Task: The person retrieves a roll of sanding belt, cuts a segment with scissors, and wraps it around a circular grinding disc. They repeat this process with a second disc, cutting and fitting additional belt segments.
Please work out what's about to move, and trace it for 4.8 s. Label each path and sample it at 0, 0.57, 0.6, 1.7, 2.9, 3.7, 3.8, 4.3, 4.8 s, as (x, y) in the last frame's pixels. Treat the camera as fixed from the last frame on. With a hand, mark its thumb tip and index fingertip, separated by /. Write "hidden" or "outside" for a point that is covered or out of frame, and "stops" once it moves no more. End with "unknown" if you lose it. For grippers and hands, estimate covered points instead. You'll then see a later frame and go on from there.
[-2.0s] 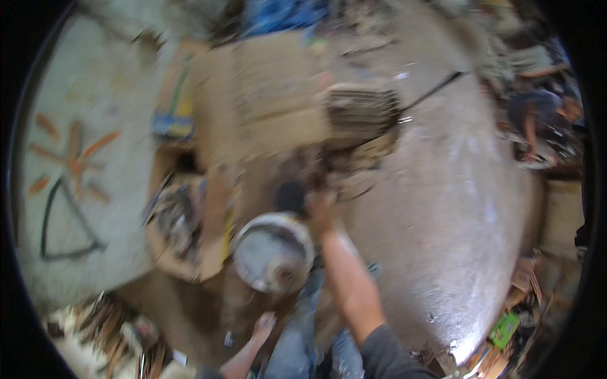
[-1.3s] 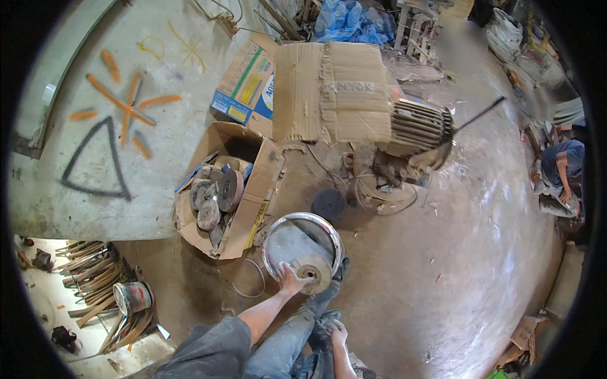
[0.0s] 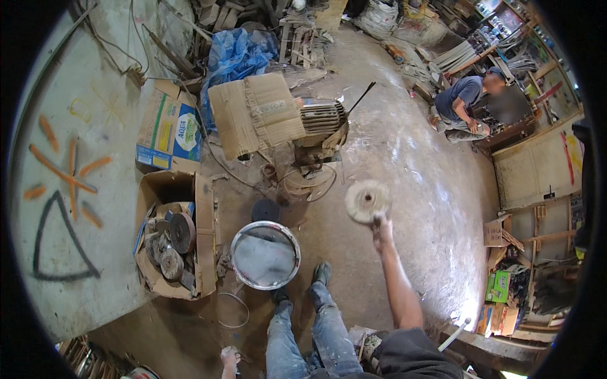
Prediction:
grinding disc with pale face and sanding rim: (368, 201) (362, 136) (360, 136) (357, 138) (358, 139) (356, 137) (357, 137) (359, 135) (361, 130)
left hand: (236, 348)/(234, 344) (294, 303)/(290, 299) (296, 300)/(292, 295) (287, 307)/(285, 303) (287, 316)/(284, 313) (285, 320)/(283, 317) (285, 319)/(283, 316) (289, 318)/(286, 316) (294, 317)/(291, 315)
right hand: (376, 214)/(376, 208) (370, 150)/(373, 131) (367, 151)/(369, 132) (358, 144)/(372, 130) (362, 146)/(376, 131) (358, 152)/(370, 134) (357, 151)/(369, 134) (359, 150)/(370, 131) (366, 146)/(374, 126)

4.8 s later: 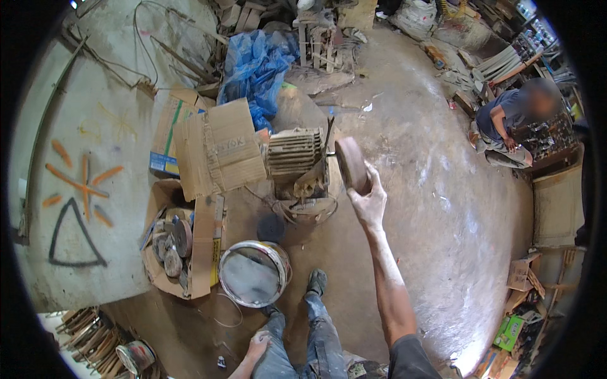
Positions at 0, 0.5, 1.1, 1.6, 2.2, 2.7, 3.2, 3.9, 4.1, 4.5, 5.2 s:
grinding disc with pale face and sanding rim: (352, 165) (319, 254) (296, 219) (279, 278) (250, 321) (277, 294) (252, 291) (181, 308) (189, 336) outside outside
grinding disc with mottled face and sanding rim: (173, 263) (173, 263) (173, 263) (173, 263) (173, 263) (173, 263) (174, 263) (180, 306) (178, 329) outside outside
left hand: (268, 336)/(268, 333) (255, 353)/(255, 349) (250, 363)/(250, 359) (252, 358)/(251, 354) (247, 330)/(243, 320) (188, 326)/(186, 321) (187, 275)/(177, 262) (177, 315)/(186, 308) (185, 347)/(182, 329) outside outside
right hand: (353, 188)/(367, 161) (334, 247)/(348, 228) (306, 217)/(318, 206) (293, 269)/(304, 263) (260, 331)/(264, 314) (262, 309)/(264, 299) (249, 305)/(253, 305) (182, 324)/(189, 308) (194, 354)/(197, 337) outside outside

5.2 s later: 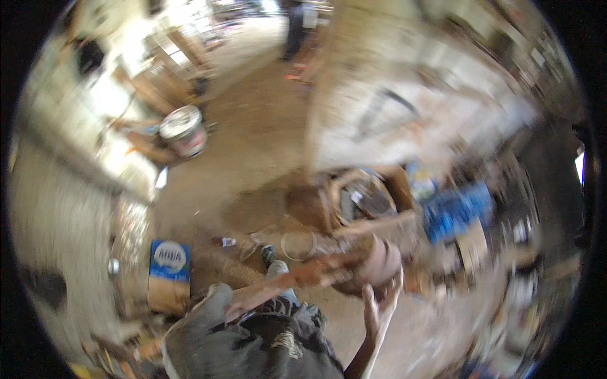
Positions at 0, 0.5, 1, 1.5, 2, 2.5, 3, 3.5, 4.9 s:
grinding disc with pale face and sanding rim: (387, 264) hidden hidden hidden (199, 29) (203, 18) (205, 11) hidden outside
grinding disc with mottled face and sanding rim: (364, 264) (243, 185) (188, 115) (177, 66) (195, 44) (198, 29) (201, 19) hidden outside
left hand: (342, 284)/(352, 253) (227, 186)/(223, 183) (179, 123)/(182, 134) (173, 77)/(170, 84) (199, 46)/(188, 48) (194, 54)/(185, 58) (199, 24)/(196, 20) (215, 23)/(210, 25) outside
right hand: (361, 288)/(397, 267) (260, 180)/(267, 171) (192, 100)/(191, 107) (180, 51)/(178, 58) (279, 63)/(280, 64) (243, 43)/(243, 43) (228, 27)/(227, 28) (256, 9)/(256, 10) (283, 3)/(285, 4)

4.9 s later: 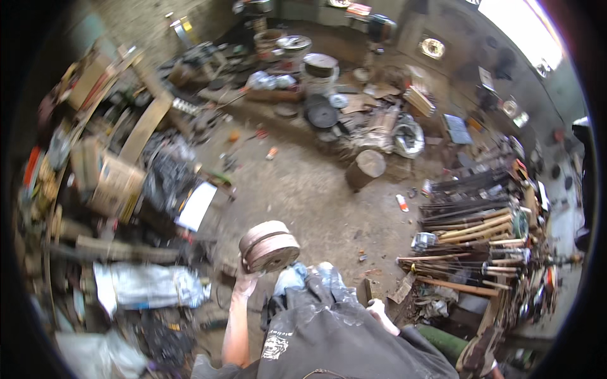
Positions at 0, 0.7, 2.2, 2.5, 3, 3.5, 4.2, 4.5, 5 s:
grinding disc with pale face and sanding rim: (273, 254) (263, 174) (264, 174) (264, 174) (264, 174) (264, 174) (264, 174) (264, 174) (266, 187)
grinding disc with mottled face and sanding rim: (264, 238) (271, 193) (260, 187) (259, 186) (269, 188) (280, 185) (280, 182) (275, 183) (281, 180)
red-handled scissors: (258, 134) (258, 134) (291, 175) (297, 183) stops
left hand: (266, 272)/(251, 246) (265, 190)/(257, 189) (264, 198)/(261, 188) (266, 199)/(261, 189) (259, 190)/(256, 184) (271, 188)/(272, 177) (268, 188)/(269, 179) (271, 191)/(271, 180) (264, 194)/(255, 186)
right hand: (367, 310)/(369, 304) (330, 210)/(328, 208) (294, 183)/(295, 179) (286, 197)/(287, 195) (274, 195)/(278, 189) (284, 193)/(287, 184) (286, 190)/(289, 183) (284, 192)/(288, 184) (286, 192)/(294, 187)

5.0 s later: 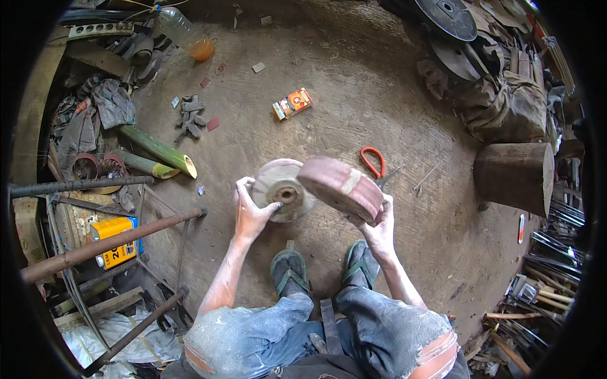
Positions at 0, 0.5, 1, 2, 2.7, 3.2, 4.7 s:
grinding disc with pale face and sanding rim: (284, 190) (307, 191) (296, 194) (264, 188) (281, 162) (307, 194) (292, 160)
grinding disc with mottled face and sanding rim: (340, 189) (365, 195) (353, 194) (337, 207) (254, 208) stops
left hand: (280, 205)/(252, 181) (312, 221)/(286, 200) (302, 215)/(282, 198) (235, 185)/(238, 182) (248, 173)/(243, 149) (297, 206)/(282, 173) (303, 213)/(314, 206)
right hand: (351, 218)/(372, 197) (350, 225)/(370, 211) (342, 226)/(363, 215) (368, 204)/(353, 200) (324, 181)/(329, 157) (346, 201)/(352, 184) (380, 188)/(364, 170)

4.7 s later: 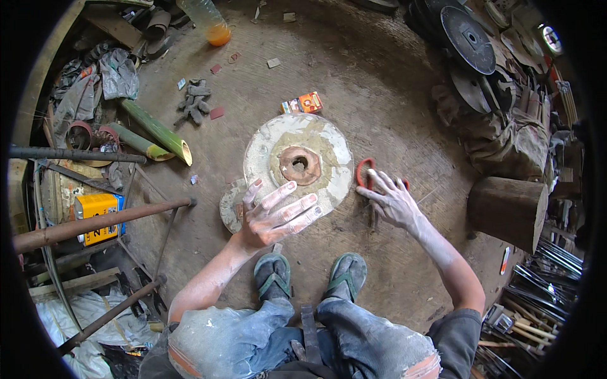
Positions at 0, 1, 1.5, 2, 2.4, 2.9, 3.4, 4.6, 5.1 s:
grinding disc with pale face and sanding rim: (299, 165) (319, 239) (323, 233) (323, 233) (323, 233) (321, 229) (321, 230) (314, 202) (321, 194)
red-handled scissors: (374, 186) (368, 265) (349, 250) (358, 255) (357, 260) (332, 237) (333, 230) (325, 282) (359, 289)
left hand: (300, 220)/(313, 215) (312, 238)/(311, 212) (324, 257)/(320, 226) (325, 214)/(330, 213) (304, 191)/(304, 192) (320, 260)/(329, 240) (324, 261)/(334, 251) (305, 228)/(311, 185) (321, 218)/(312, 178)
right hand: (375, 204)/(363, 184) (397, 252)/(355, 251) (366, 234)/(342, 248) (382, 256)/(335, 261) (377, 241)/(342, 256) (340, 227)/(313, 238) (340, 223)/(315, 235) (325, 257)/(319, 280) (372, 280)/(357, 283)

